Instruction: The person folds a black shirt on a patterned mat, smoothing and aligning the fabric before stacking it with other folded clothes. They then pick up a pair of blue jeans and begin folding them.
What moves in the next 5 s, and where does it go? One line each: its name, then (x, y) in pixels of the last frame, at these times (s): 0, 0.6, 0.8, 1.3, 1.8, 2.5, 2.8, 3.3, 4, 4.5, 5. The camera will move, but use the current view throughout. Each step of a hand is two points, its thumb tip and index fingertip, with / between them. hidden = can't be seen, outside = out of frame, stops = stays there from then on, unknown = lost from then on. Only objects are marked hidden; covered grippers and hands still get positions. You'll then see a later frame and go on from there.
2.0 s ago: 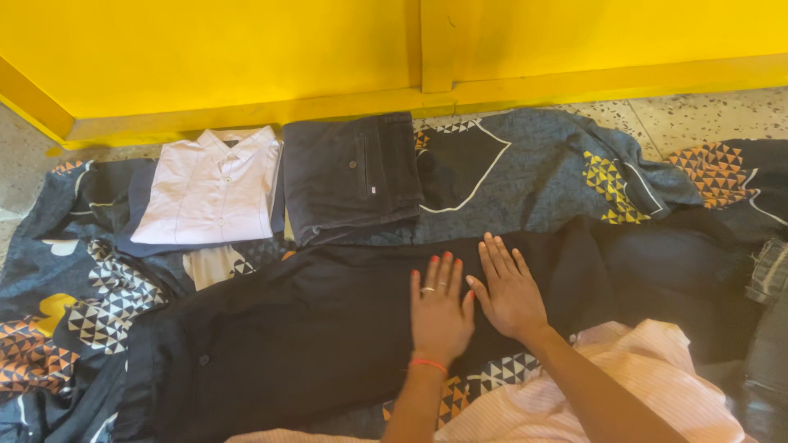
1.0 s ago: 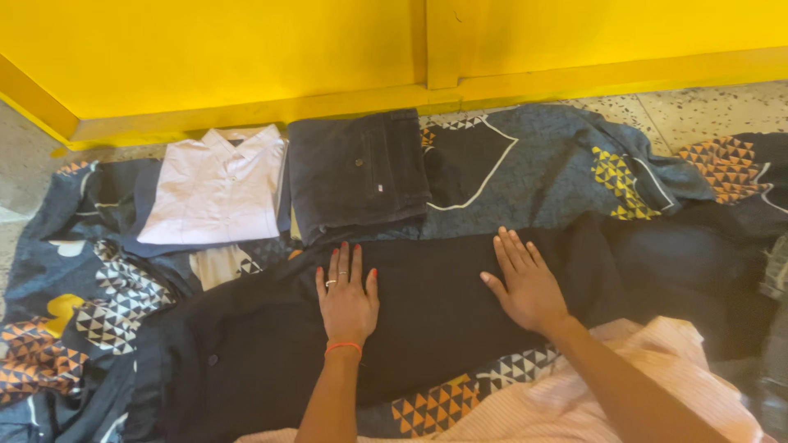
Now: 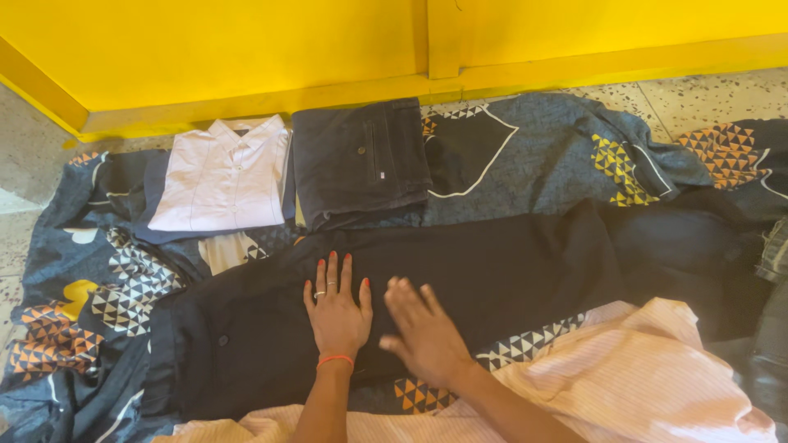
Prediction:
black trousers: (431, 277) (428, 292) (436, 292) (443, 294) (447, 295) (448, 295) (446, 294) (437, 292) (433, 282) (419, 291) (429, 290)
left hand: (364, 283)/(346, 256) (439, 349)/(422, 344) (430, 367)/(420, 351) (420, 333)/(415, 335) (429, 353)/(424, 338) (435, 352)/(431, 345) (441, 368)/(433, 357) (452, 366)/(436, 342) (426, 348)/(412, 309) (466, 301)/(455, 267) (395, 261)/(378, 232)
right hand: (386, 338)/(399, 290) (495, 293)/(501, 257) (535, 337)/(527, 317) (531, 317)/(532, 309) (526, 290)/(521, 281) (510, 316)/(495, 296) (534, 326)/(528, 318) (473, 326)/(463, 306) (416, 327)/(417, 287) (473, 269)/(492, 233) (473, 263)/(487, 229)

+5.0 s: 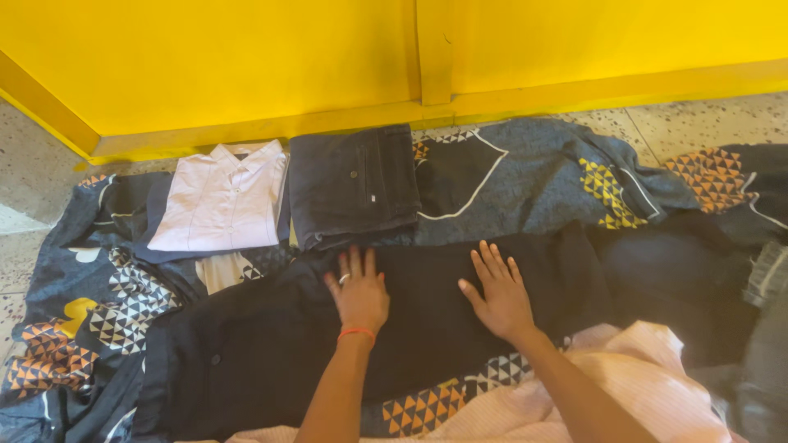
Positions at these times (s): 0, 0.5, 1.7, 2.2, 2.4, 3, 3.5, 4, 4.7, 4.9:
black trousers: (419, 308) (428, 303) (387, 327) (387, 326) (390, 323) (383, 326) (371, 328) (383, 320) stops
left hand: (386, 278)/(370, 250) (433, 255)/(419, 244) (389, 362)/(372, 334) (409, 356)/(373, 316) (403, 353)/(377, 317) (405, 359)/(400, 326) (407, 356)/(383, 318) (427, 381)/(396, 337) (410, 366)/(398, 358) (416, 383)/(398, 360)
right hand: (461, 280)/(475, 247) (472, 362)/(455, 340) (396, 435)/(377, 410) (562, 290)/(609, 278) (570, 294)/(600, 289) (572, 289)/(591, 262) (476, 134)/(479, 128) (547, 288)/(536, 281) (566, 293)/(556, 286) (581, 325)/(576, 322)

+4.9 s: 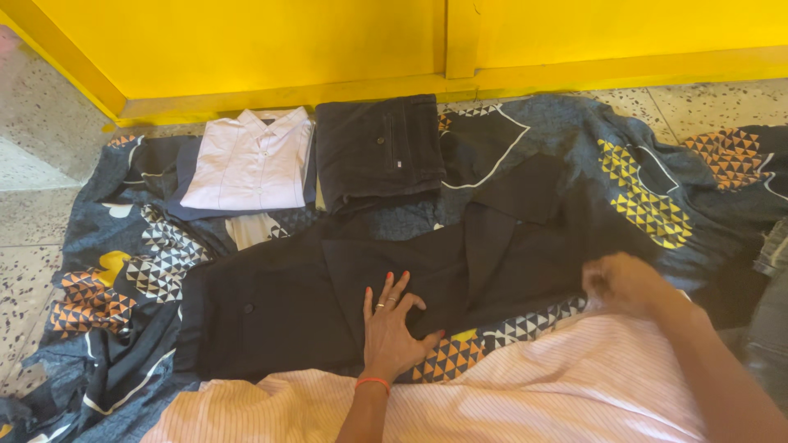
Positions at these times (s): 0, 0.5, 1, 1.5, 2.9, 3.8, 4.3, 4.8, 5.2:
black trousers: (412, 281) (414, 281) (415, 280) (412, 281) (415, 294) (417, 296) (420, 295) (418, 298) (425, 297)
left hand: (440, 334)/(424, 313) (433, 352)/(420, 332) (428, 331)/(424, 323) (417, 364)/(420, 350) (402, 368)/(410, 361) (403, 364)/(415, 346) (444, 331)/(414, 289) (450, 335)/(399, 280) (446, 313)/(408, 276)
right hand: (598, 292)/(593, 289) (543, 323)/(534, 308) (514, 327)/(493, 313) (523, 329)/(513, 320) (575, 302)/(570, 290) (579, 303)/(566, 299) (473, 324)/(461, 303) (485, 272)/(502, 244) (477, 263)/(498, 231)

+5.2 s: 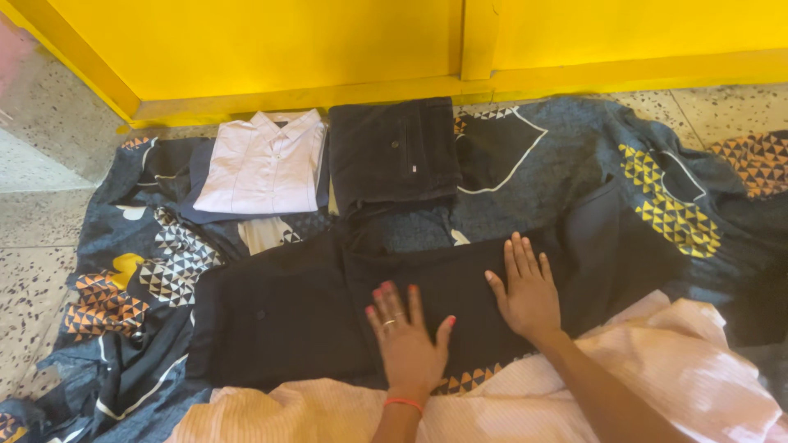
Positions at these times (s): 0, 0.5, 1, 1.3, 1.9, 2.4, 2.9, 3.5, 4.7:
left hand: (459, 322)/(419, 283) (387, 270)/(359, 243) (401, 277)/(372, 249) (390, 279)/(361, 254) (395, 279)/(362, 259) (395, 284)/(360, 259) (385, 287)/(353, 263) (385, 284)/(353, 261) (482, 240)/(469, 235)
right hand: (491, 270)/(513, 237) (489, 269)/(510, 237) (490, 271)/(511, 239) (454, 281)/(472, 249) (487, 273)/(504, 238) (489, 274)/(504, 240) (394, 334)/(397, 289) (445, 327)/(448, 283) (513, 346)/(508, 340)

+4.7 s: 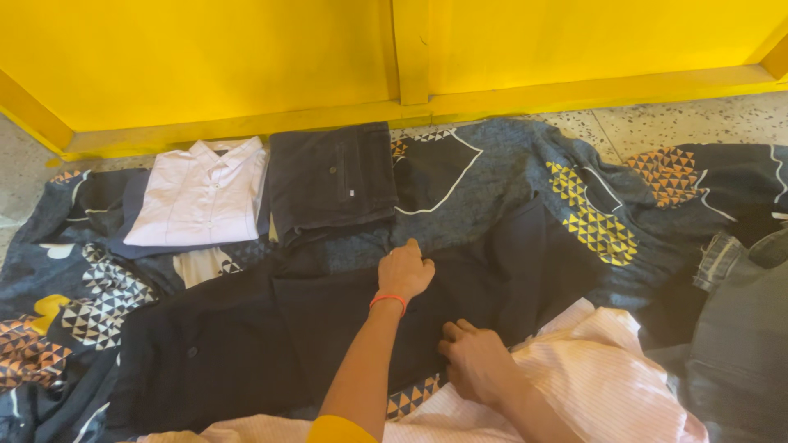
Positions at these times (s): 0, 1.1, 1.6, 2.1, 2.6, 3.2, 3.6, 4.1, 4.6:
black trousers: (369, 326) (345, 336) (347, 336) (349, 331) (351, 328) (354, 337) (351, 333) (356, 333) (344, 333)
left hand: (426, 260)/(414, 255) (422, 319)/(396, 290) (420, 320)/(396, 288) (418, 317)/(397, 296) (419, 317)/(398, 297) (439, 328)/(394, 288) (428, 327)/(394, 288) (422, 317)/(382, 288) (458, 279)/(427, 247)
right hand: (455, 366)/(451, 360) (504, 261)/(505, 264) (435, 319)/(427, 303) (457, 262)/(453, 255) (419, 281)/(433, 277) (562, 281)/(569, 275) (434, 327)/(422, 290) (492, 258)/(500, 222) (491, 260)/(500, 225)

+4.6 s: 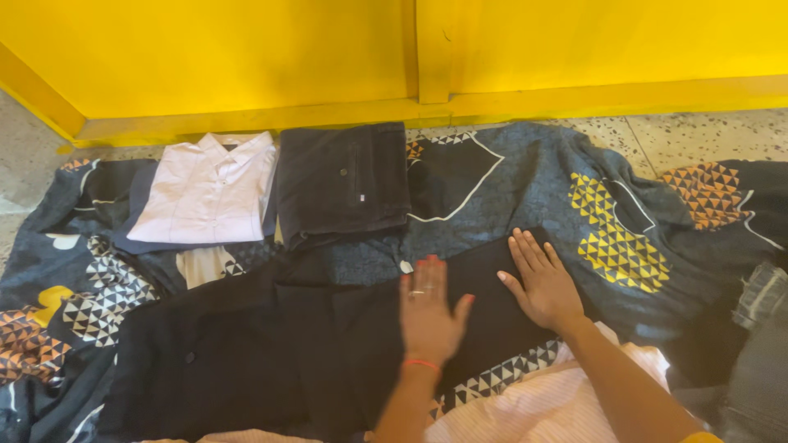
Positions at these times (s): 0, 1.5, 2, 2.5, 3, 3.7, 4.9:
black trousers: (347, 347) (348, 347) (355, 346) (351, 346) (354, 346) (352, 346) (365, 346)
left hand: (468, 296)/(436, 260) (465, 291)/(433, 259) (421, 306)/(394, 277) (415, 307)/(390, 277) (415, 307)/(392, 277) (414, 307)/(392, 277) (460, 354)/(444, 316)
right hand: (504, 277)/(515, 240) (504, 265)/(521, 231) (426, 327)/(420, 288) (489, 271)/(506, 236) (514, 269)/(537, 238) (502, 261)/(524, 229) (532, 280)/(571, 262)

